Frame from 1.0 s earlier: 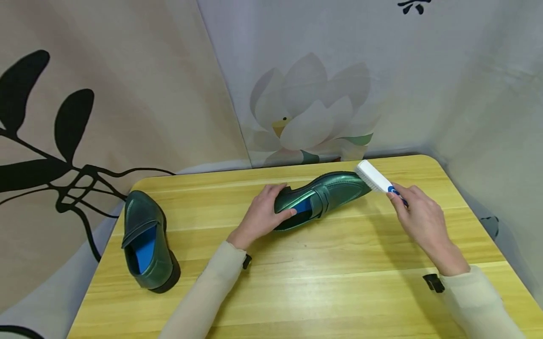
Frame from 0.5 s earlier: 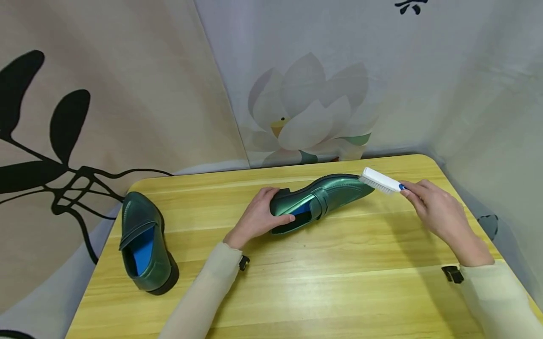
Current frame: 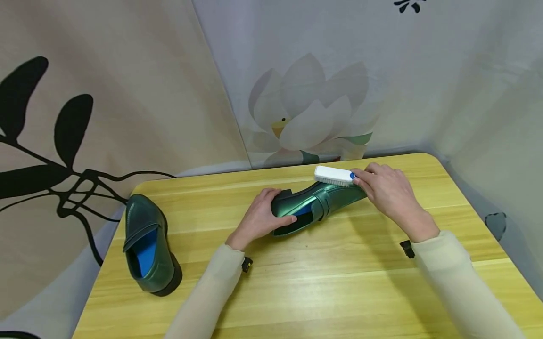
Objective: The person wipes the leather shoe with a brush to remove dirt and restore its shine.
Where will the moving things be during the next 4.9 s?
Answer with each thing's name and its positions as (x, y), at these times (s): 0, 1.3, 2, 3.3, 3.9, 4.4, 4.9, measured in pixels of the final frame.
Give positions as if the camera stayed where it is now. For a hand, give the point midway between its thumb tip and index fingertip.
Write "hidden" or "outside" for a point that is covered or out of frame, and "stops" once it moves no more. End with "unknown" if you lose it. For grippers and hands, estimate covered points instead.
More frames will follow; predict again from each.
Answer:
white and blue shoe brush: (339, 176) (387, 179) (387, 182) (363, 185) (352, 189) (362, 184) (327, 190)
right hand: (351, 178) (396, 184) (397, 189) (372, 194) (362, 195) (373, 186) (338, 189)

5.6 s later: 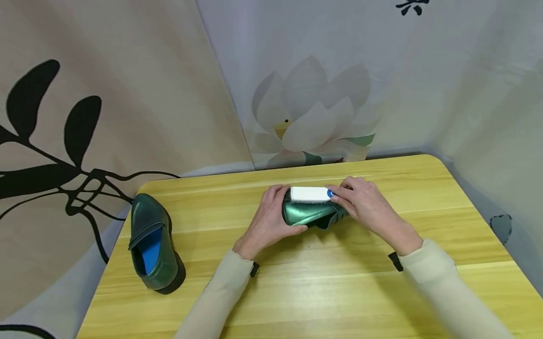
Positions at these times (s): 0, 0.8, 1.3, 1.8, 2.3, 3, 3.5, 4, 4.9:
green leather loafer: (321, 212) (324, 209) (324, 209) (324, 208) (325, 208) (323, 212) (329, 195) (328, 197) (319, 213)
white and blue shoe brush: (314, 194) (329, 189) (332, 189) (341, 190) (345, 197) (339, 201) (332, 207) (322, 211) (328, 196)
right hand: (326, 195) (337, 191) (339, 191) (350, 194) (357, 205) (349, 207) (344, 208) (335, 210) (337, 200)

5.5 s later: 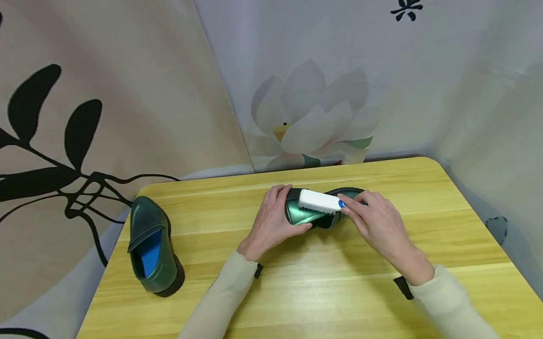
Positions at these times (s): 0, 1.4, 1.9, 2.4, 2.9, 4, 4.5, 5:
green leather loafer: (317, 217) (322, 210) (325, 207) (328, 205) (329, 203) (329, 202) (326, 199) (320, 193)
white and blue shoe brush: (324, 202) (338, 196) (348, 191) (371, 193) (384, 193) (406, 202) (393, 191) (385, 189)
left hand: (296, 204) (295, 204) (295, 204) (294, 205) (293, 205) (291, 204) (289, 204) (284, 206)
right hand: (336, 205) (349, 201) (360, 197) (382, 200) (395, 203) (414, 212) (404, 201) (395, 199)

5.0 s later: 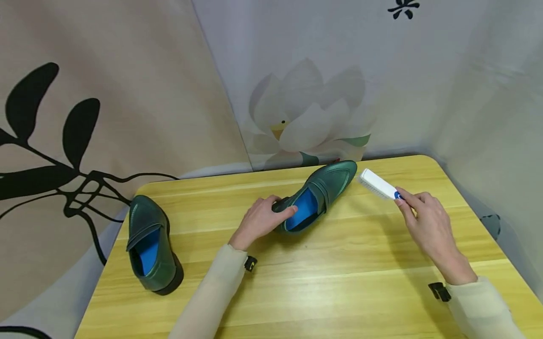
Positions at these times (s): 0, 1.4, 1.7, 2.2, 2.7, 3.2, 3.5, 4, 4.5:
green leather loafer: (318, 191) (308, 195) (312, 193) (312, 195) (310, 194) (276, 190) (251, 197) (226, 206) (221, 206)
white and blue shoe brush: (383, 186) (378, 187) (375, 189) (375, 189) (375, 189) (369, 190) stops
left hand: (283, 204) (287, 193) (304, 192) (302, 195) (299, 193) (265, 191) (241, 197) (218, 204) (211, 203)
right hand: (393, 197) (388, 197) (385, 198) (385, 199) (385, 200) (379, 200) stops

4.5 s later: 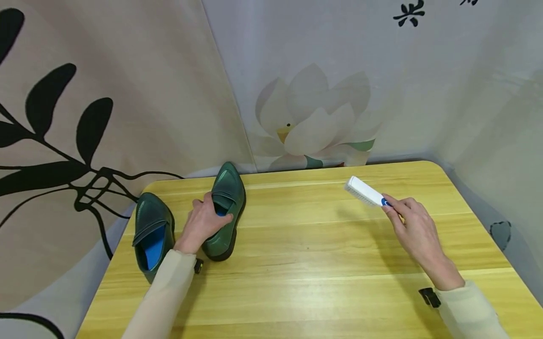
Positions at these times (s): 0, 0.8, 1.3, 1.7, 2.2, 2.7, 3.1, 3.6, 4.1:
green leather loafer: (155, 237) (155, 237) (148, 236) (144, 238) (129, 203) (184, 188) (234, 190) (313, 204) (321, 213)
left hand: (215, 203) (169, 213) (144, 239) (136, 239) (141, 208) (192, 188) (230, 186) (298, 200) (310, 209)
right hand: (379, 203) (375, 205) (373, 204) (372, 204) (369, 203) (375, 204) (378, 203) (385, 202) (367, 200)

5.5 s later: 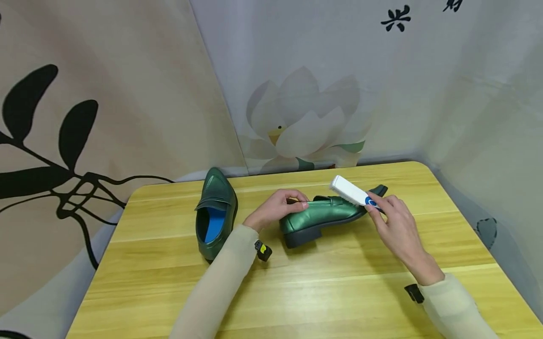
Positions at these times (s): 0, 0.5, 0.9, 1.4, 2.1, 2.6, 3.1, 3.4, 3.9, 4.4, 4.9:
white and blue shoe brush: (355, 193) (354, 192) (319, 220) (312, 228) (323, 227) (327, 219) (332, 206) (335, 205) (334, 204) (339, 208) (348, 208)
left hand: (303, 206) (292, 206) (298, 206) (296, 205) stops
right hand: (362, 201) (361, 200) (327, 220) (324, 226) (330, 227) (337, 225) (335, 217) (340, 211) (339, 211) (346, 213) (355, 210)

